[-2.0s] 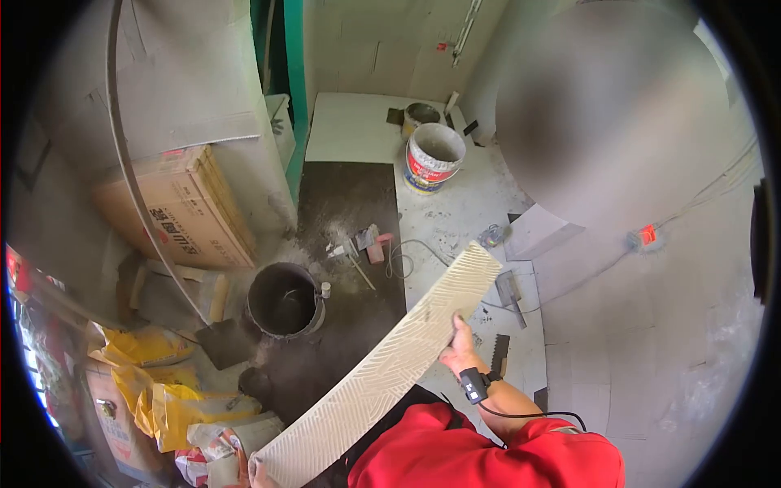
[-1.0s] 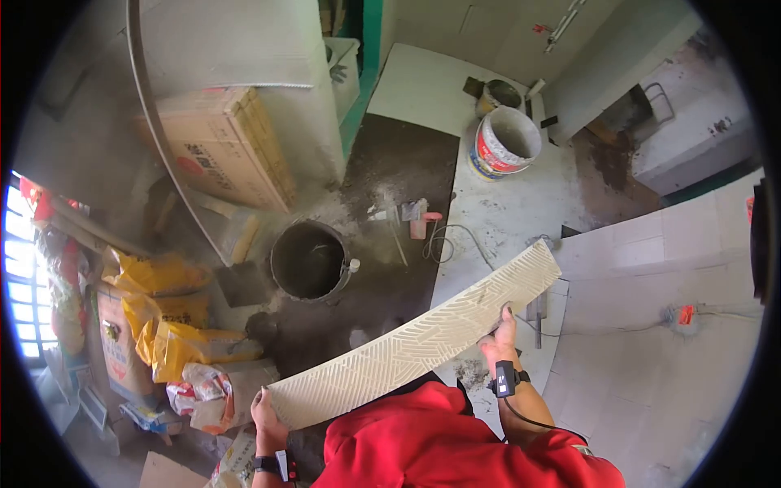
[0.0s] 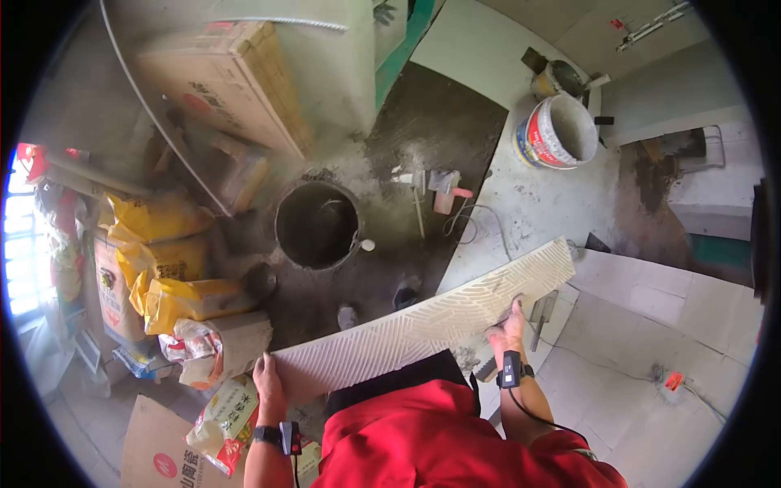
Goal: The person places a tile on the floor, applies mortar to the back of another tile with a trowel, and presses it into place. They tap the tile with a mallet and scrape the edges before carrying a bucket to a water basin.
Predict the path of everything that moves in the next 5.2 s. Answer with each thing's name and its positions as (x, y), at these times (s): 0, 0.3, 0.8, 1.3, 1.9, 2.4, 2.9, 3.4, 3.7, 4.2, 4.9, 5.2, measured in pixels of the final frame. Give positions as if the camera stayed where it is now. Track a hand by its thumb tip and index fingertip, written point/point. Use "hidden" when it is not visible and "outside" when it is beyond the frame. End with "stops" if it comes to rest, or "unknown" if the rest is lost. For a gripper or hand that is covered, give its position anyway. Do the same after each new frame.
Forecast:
long narrow white tile: (427, 327) (395, 345) (388, 335) (405, 303) (406, 306) (417, 328) stops
mortar bucket with red label: (318, 224) (318, 224) (318, 224) (318, 224) (318, 224) (318, 224) (323, 228) (371, 278) (377, 284) (374, 281) (373, 277) (372, 273)
flat-bladed mortar trowel: (362, 244) (362, 244) (362, 244) (362, 244) (362, 244) (362, 244) (357, 248) (381, 271) hidden hidden hidden hidden
left hand: (267, 353)/(276, 359) (266, 324)/(272, 325) (288, 307)/(291, 309) (328, 278)/(331, 278) (336, 285)/(339, 285) (300, 263)/(308, 259) (283, 236)/(289, 225) (353, 300)/(345, 265) (363, 306)/(361, 270) (360, 302)/(362, 267) (358, 297)/(362, 263) (355, 294)/(358, 260)
right hand: (520, 297)/(503, 289) (488, 342)/(475, 330) (436, 347)/(429, 345) (446, 310)/(442, 310) (453, 311)/(449, 314) (404, 284)/(410, 279) (382, 260)/(381, 252) (376, 283)/(379, 275) (364, 253)/(365, 246) (359, 278)/(357, 271) (359, 256)/(359, 251) (369, 272)/(369, 267)

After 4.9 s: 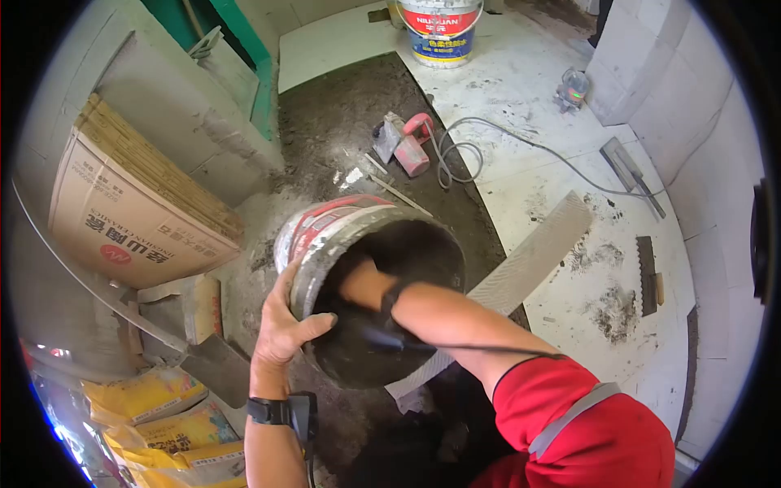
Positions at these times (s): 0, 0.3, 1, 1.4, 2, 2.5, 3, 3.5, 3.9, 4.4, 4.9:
mortar bucket with red label: (372, 289) (367, 285) (367, 288) (364, 286) (368, 281) (347, 279) (333, 276) (331, 268) (273, 250) stops
flat-bladed mortar trowel: hidden hidden (359, 305) (370, 297) (411, 288) (463, 276) (548, 258) (564, 239) (587, 272) (576, 275) (568, 263)
left hand: (330, 322)/(305, 260) (321, 320)/(296, 259) (321, 323)/(295, 263) (329, 330)/(299, 270) (340, 337)/(303, 281) (279, 310)/(262, 268) (259, 302)/(255, 264) (240, 291)/(239, 259) (196, 315)/(188, 299) (376, 381)/(381, 380) (367, 371)/(375, 368)
right hand: (351, 291)/(348, 286) (369, 293)/(367, 290) (382, 305)/(381, 300) (385, 302)/(383, 299) (340, 324)/(335, 315) (518, 300)/(514, 276) (577, 256)/(573, 252) (595, 263)/(594, 250) (597, 287)/(601, 306) (586, 301)/(595, 303) (580, 287)/(590, 283)

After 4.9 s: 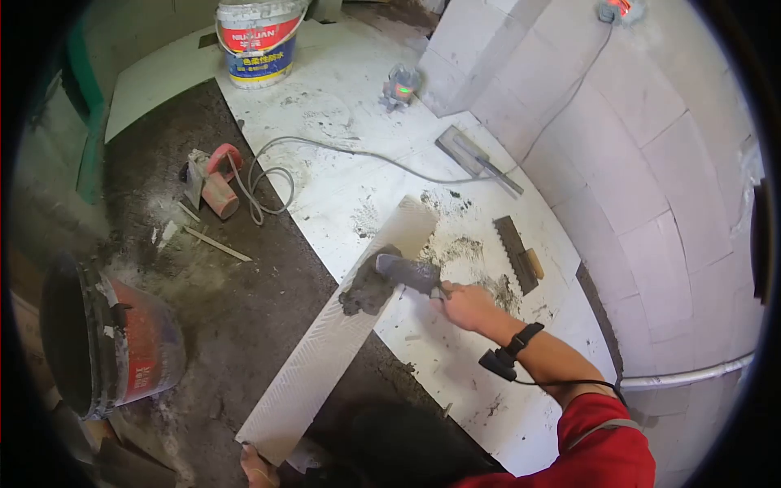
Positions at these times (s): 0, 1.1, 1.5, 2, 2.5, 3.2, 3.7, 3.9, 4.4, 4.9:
long narrow white tile: (342, 329) (318, 332) (302, 347) (314, 334) (331, 323) (327, 324) (320, 322) (322, 321) (317, 316) (310, 330)
flat-bladed mortar trowel: (412, 276) (373, 319) (356, 355) (370, 360) (434, 276) (441, 264) (448, 248) (452, 229) (456, 226) (400, 259)
left hand: (246, 443)/(254, 437) (217, 435)/(225, 425) (214, 435)/(224, 425) (210, 428)/(221, 421) (218, 429)/(230, 422) (217, 428)/(229, 420) (215, 420)/(221, 419) (206, 419)/(216, 411) (203, 419)/(213, 412) (207, 417)/(216, 418)
right hand: (435, 300)/(447, 290) (404, 308)/(408, 328) (378, 360)/(390, 375) (399, 387)/(405, 377) (441, 297)/(451, 298) (456, 275)/(457, 295) (462, 261)/(465, 271) (467, 238)/(469, 253) (468, 231)/(468, 245) (421, 266)/(426, 286)

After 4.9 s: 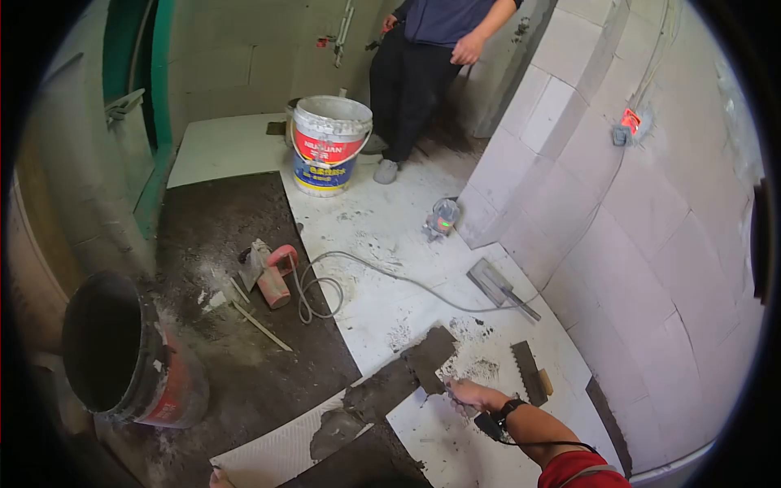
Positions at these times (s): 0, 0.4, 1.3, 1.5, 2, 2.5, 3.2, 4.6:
long narrow white tile: (345, 418) (345, 421) (342, 426) (343, 427) (341, 426) (338, 429) (333, 431) (323, 432)
flat-bladed mortar trowel: (428, 373) (426, 385) (393, 417) (375, 431) (348, 453) (372, 485) (355, 434) (342, 401)
right hand: (445, 381)/(447, 397) (441, 388)/(448, 406) (418, 417)/(422, 430) (403, 431)/(407, 446) (373, 460)/(384, 477) outside (389, 450)/(402, 438) (364, 404)/(379, 420)

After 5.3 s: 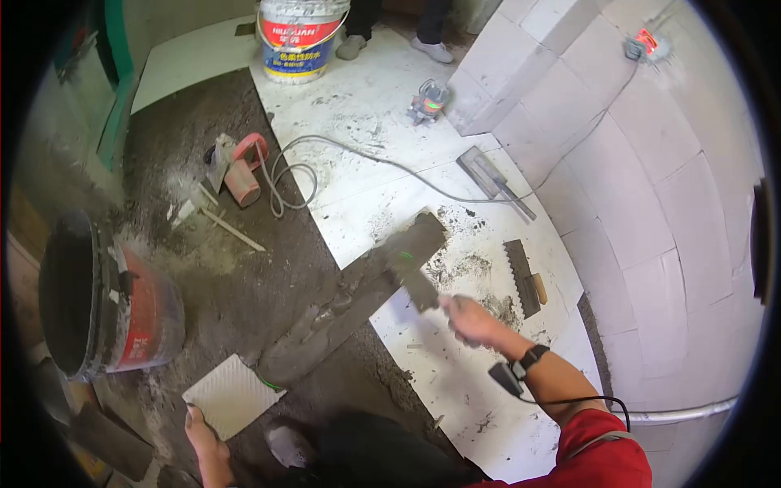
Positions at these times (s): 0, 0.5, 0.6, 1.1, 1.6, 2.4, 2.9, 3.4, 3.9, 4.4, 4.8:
long narrow white tile: (327, 327) (327, 326) (326, 326) (333, 321) (328, 324) (300, 334) (283, 355) (308, 335) (296, 340) (290, 344) (288, 342)
flat-bladed mortar trowel: (416, 284) (338, 293) (386, 247) (372, 239) (459, 257) (336, 362) (227, 348) (388, 298) (268, 414) (274, 428) (278, 433)
right hand: (441, 297)/(450, 318) (371, 280)/(369, 298) (416, 261)/(411, 278) (400, 246)/(397, 262) (464, 272)/(469, 283) (376, 366)/(390, 380) (248, 351)/(268, 339) (413, 301)/(411, 324) (294, 427)/(313, 438) (309, 442)/(322, 431) (310, 437)/(320, 434)

